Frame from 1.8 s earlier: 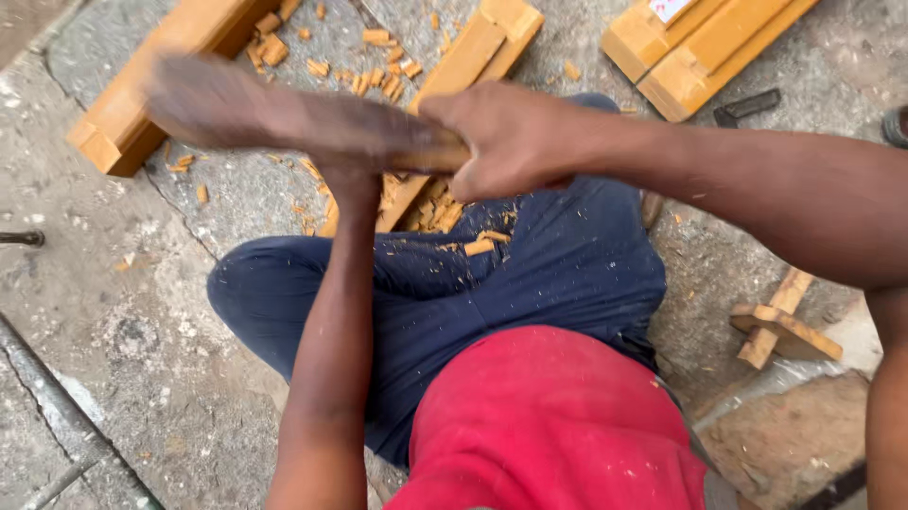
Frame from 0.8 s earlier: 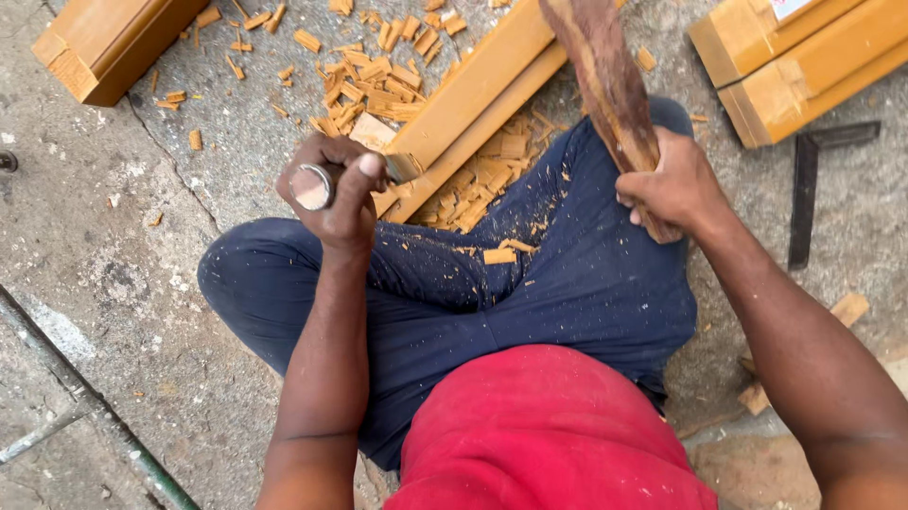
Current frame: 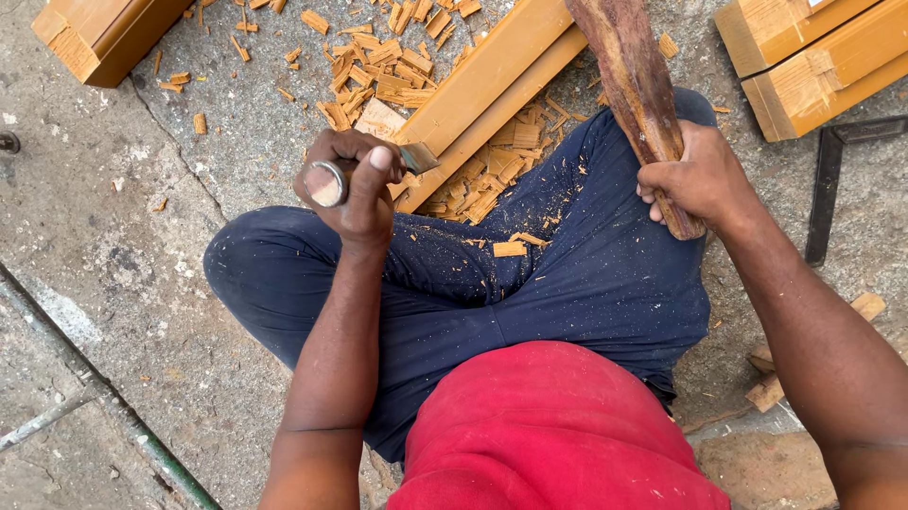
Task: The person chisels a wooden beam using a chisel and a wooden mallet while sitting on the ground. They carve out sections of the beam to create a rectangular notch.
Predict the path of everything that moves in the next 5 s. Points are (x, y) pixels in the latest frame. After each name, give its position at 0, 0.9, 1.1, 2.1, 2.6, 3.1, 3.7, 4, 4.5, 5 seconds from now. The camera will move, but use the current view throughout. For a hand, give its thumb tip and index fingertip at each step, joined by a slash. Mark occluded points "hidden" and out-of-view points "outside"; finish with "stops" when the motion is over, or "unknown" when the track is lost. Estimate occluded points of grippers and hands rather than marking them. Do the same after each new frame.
wooden club mallet: (638, 96) (639, 102) (644, 101) (345, 84) (316, 154) (599, 102) (693, 101) (709, 91) (711, 85) (721, 81)
wood-handled chisel with teal-marked blade: (369, 170) (365, 162) (372, 166) (373, 143) (373, 139) (372, 133) (453, 169) (454, 177) (439, 176) (433, 178)
left hand: (377, 150)/(375, 162) (372, 141)/(370, 150) (378, 142)/(375, 152) (383, 125)/(367, 116) (384, 134)/(340, 100) (399, 127)/(359, 89) (519, 191)/(494, 177) (510, 203)/(479, 193) (491, 196)/(462, 195) (481, 203)/(452, 196)
right hand: (645, 176)/(646, 155) (644, 177)/(646, 159) (647, 177)/(649, 158) (542, 220)/(535, 135) (558, 281)/(539, 201) (645, 238)/(633, 187) (712, 193)/(706, 178) (728, 188)/(721, 172) (732, 184)/(726, 170) (741, 183)/(736, 167)

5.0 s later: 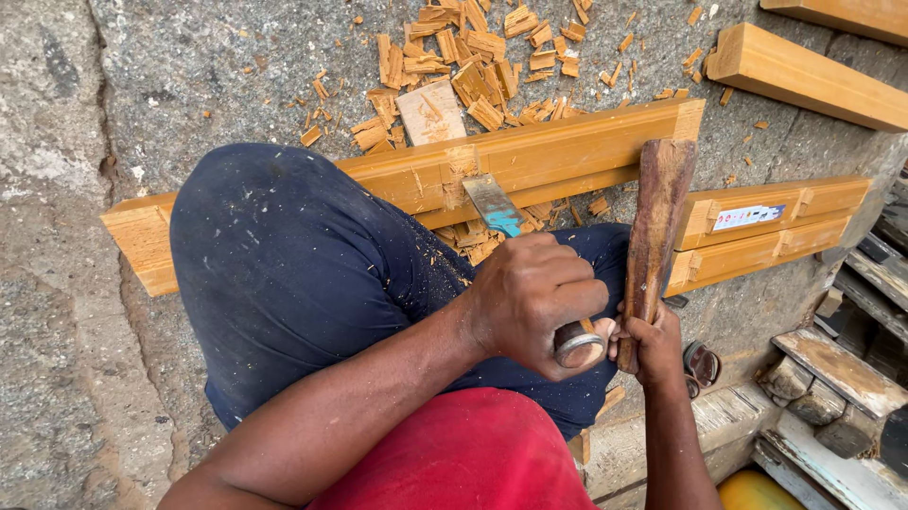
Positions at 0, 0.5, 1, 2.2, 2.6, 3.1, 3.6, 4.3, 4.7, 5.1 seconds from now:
wooden club mallet: (651, 248) (846, 403) (900, 494) (677, 262) (656, 241) (657, 238) (641, 260) (858, 391) (889, 350) (658, 262)
wood-handled chisel with teal-marked blade: (522, 252) (544, 238) (548, 226) (546, 270) (530, 254) (526, 250) (508, 259) (516, 252) (523, 254) (552, 251)
left hand: (594, 337)/(570, 314) (642, 289)/(618, 278) (657, 261)/(622, 252) (633, 328)/(622, 313) (629, 319)/(620, 299) (622, 312)/(617, 298) (595, 319)/(573, 313) (611, 307)/(591, 301) (626, 286)/(600, 277) (601, 262)/(579, 250)
right hand: (627, 322)/(623, 305) (716, 438)/(735, 397) (742, 472)/(746, 452) (630, 351)/(635, 336) (628, 341)/(629, 326) (629, 341)/(629, 325) (619, 342)/(620, 327) (678, 443)/(695, 404) (670, 470)/(698, 432) (631, 429)/(640, 390)

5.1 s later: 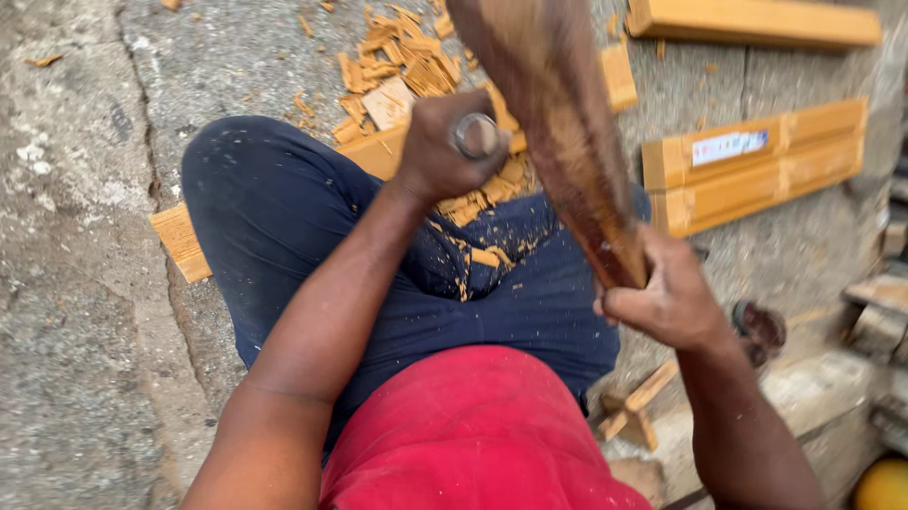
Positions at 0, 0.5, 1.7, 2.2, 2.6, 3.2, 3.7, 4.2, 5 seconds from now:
wooden club mallet: (567, 135) (526, 151) (665, 246) (608, 279) (620, 253) (754, 93) (359, 32) (361, 18) (345, 20)
wood-handled chisel with teal-marked blade: (465, 137) (438, 130) (494, 218) (459, 116) (383, 117) (320, 109) (343, 105) (351, 101) (364, 105)
left hand: (508, 136)/(487, 130) (488, 125)/(467, 117) (536, 271)/(538, 259) (507, 94)/(473, 82) (346, 39)/(336, 63) (260, 64)/(262, 76) (292, 59)/(297, 69) (303, 54)/(299, 53) (304, 50)/(306, 50)
right hand: (600, 297)/(598, 259) (579, 291)/(574, 244) (630, 302)/(628, 291) (581, 312)/(579, 311) (600, 298)/(599, 289) (639, 192)/(658, 147) (448, 117)/(442, 47) (424, 110)/(421, 18) (449, 74)/(469, 6)

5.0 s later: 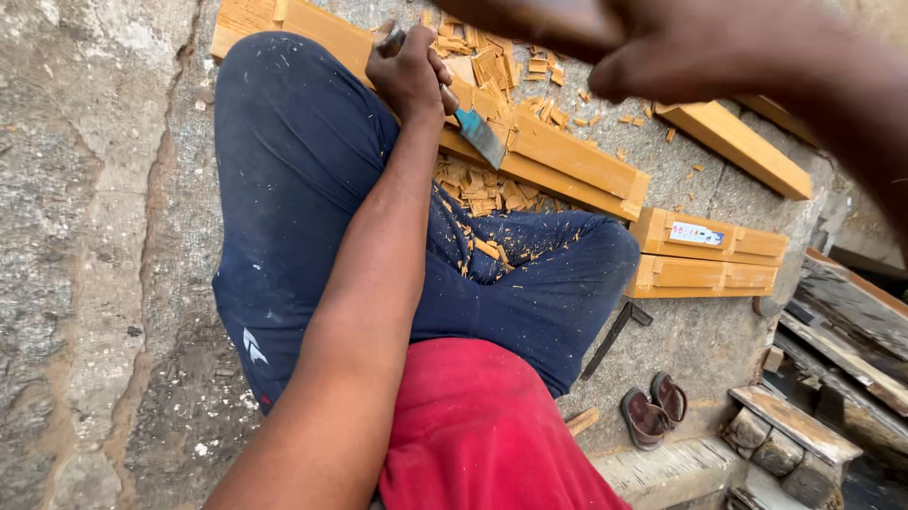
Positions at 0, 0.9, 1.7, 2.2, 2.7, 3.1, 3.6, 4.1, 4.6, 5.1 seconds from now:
wooden club mallet: (532, 17) (595, 22) (581, 130) (602, 254) (588, 243) (589, 244) (589, 243) (588, 242) (673, 237) (701, 187)
wood-handled chisel with teal-marked blade: (445, 99) (450, 97) (489, 93) (551, 97) (584, 114) (582, 117) (580, 134) (577, 139) (599, 125) (588, 94)
left hand: (418, 31)/(414, 33) (426, 29)/(416, 20) (448, 23)/(450, 39) (589, 98)/(570, 103) (622, 106)/(599, 110) (617, 90)/(600, 98) (614, 133)/(598, 137) (609, 140)/(596, 142) (630, 127)/(614, 131) (621, 113)/(596, 99)
right hand: (605, 89)/(634, 47) (610, 97)/(636, 40) (629, 260)/(619, 226) (575, 318)/(571, 302) (573, 311)/(564, 292) (578, 312)/(566, 292) (578, 310)/(566, 290) (577, 309)/(564, 290) (645, 315)/(650, 273) (676, 307)/(687, 270)

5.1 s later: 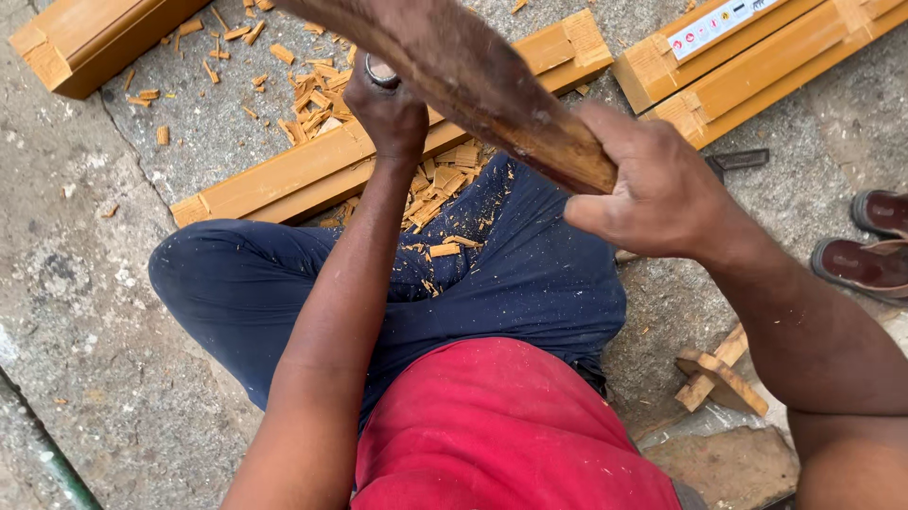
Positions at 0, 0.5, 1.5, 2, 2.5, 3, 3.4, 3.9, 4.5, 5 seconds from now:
wooden club mallet: (461, 78) (469, 84) (620, 252) (651, 248) (651, 248) (651, 248) (651, 248) (651, 248) hidden hidden
wood-handled chisel with teal-marked blade: (383, 74) (390, 59) (355, 154) (494, 117) (492, 114) (508, 120) (511, 117) (510, 111) (406, 206) (393, 199)
long notched wooden beam: (426, 120) (426, 120) (426, 120) (426, 120) (408, 134) (369, 164) (375, 182) (385, 191) stops
left hand: (420, 53)/(406, 59) (421, 40)/(414, 48) (416, 132)/(386, 145) (432, 117)/(395, 51) (382, 197)/(342, 119) (342, 189)/(311, 158) (375, 223)/(337, 193) (350, 101)/(355, 105) (458, 224)/(437, 230) (434, 196)/(414, 210)
right hand: (571, 199)/(563, 145) (552, 209)/(558, 158) (624, 252)/(642, 226) (465, 139)/(467, 132) (473, 134)/(475, 129) (487, 123)/(489, 123) (493, 117)/(492, 124) (496, 135)/(496, 122) (400, 206)/(406, 199) (392, 207)/(392, 197)

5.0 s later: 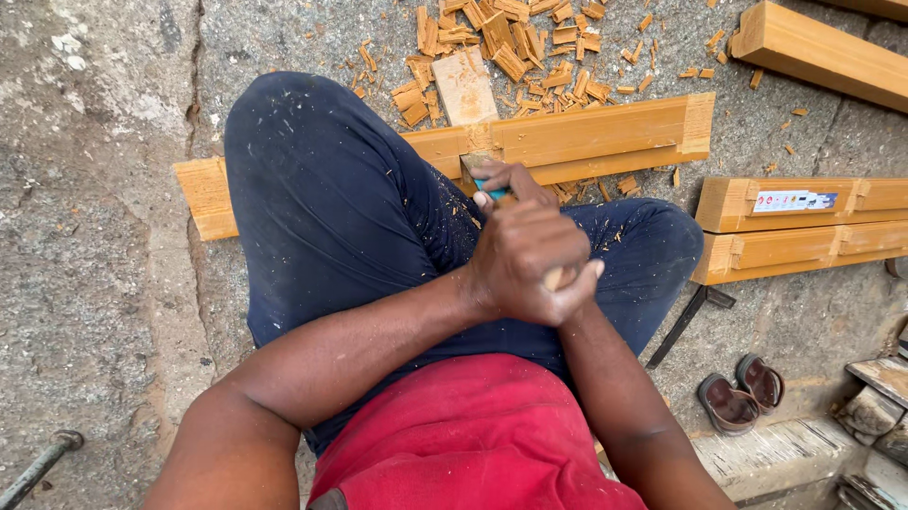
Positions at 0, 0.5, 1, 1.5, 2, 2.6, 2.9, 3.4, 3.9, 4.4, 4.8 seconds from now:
wood-handled chisel with teal-marked blade: (508, 210) (522, 236) (515, 242) (521, 224) (527, 251) (532, 198) (535, 152) (499, 177) (669, 217) (720, 287) (703, 253)
long notched wooden beam: (461, 153) (461, 153) (461, 153) (461, 153) (461, 153) (461, 153) (461, 153) (461, 153) (482, 151) (485, 139) (563, 210)
left hand: (591, 268)/(561, 267) (609, 313)/(579, 308) (609, 293)/(571, 291) (614, 304)/(583, 296) (629, 300)/(591, 286) (622, 284)/(614, 252) (512, 145)/(478, 80) (446, 64)/(434, 46) (516, 127)/(520, 87) (508, 219)/(504, 178) (630, 266)/(635, 189)
right hand: (477, 200)/(483, 187) (487, 223)/(500, 214) (495, 223)/(496, 204) (488, 214)/(499, 203) (514, 239)/(509, 222) (499, 177)/(511, 158) (490, 134)/(494, 123) (458, 159)/(470, 138) (604, 211)/(615, 205) (666, 268)/(689, 267) (657, 241)/(665, 239)

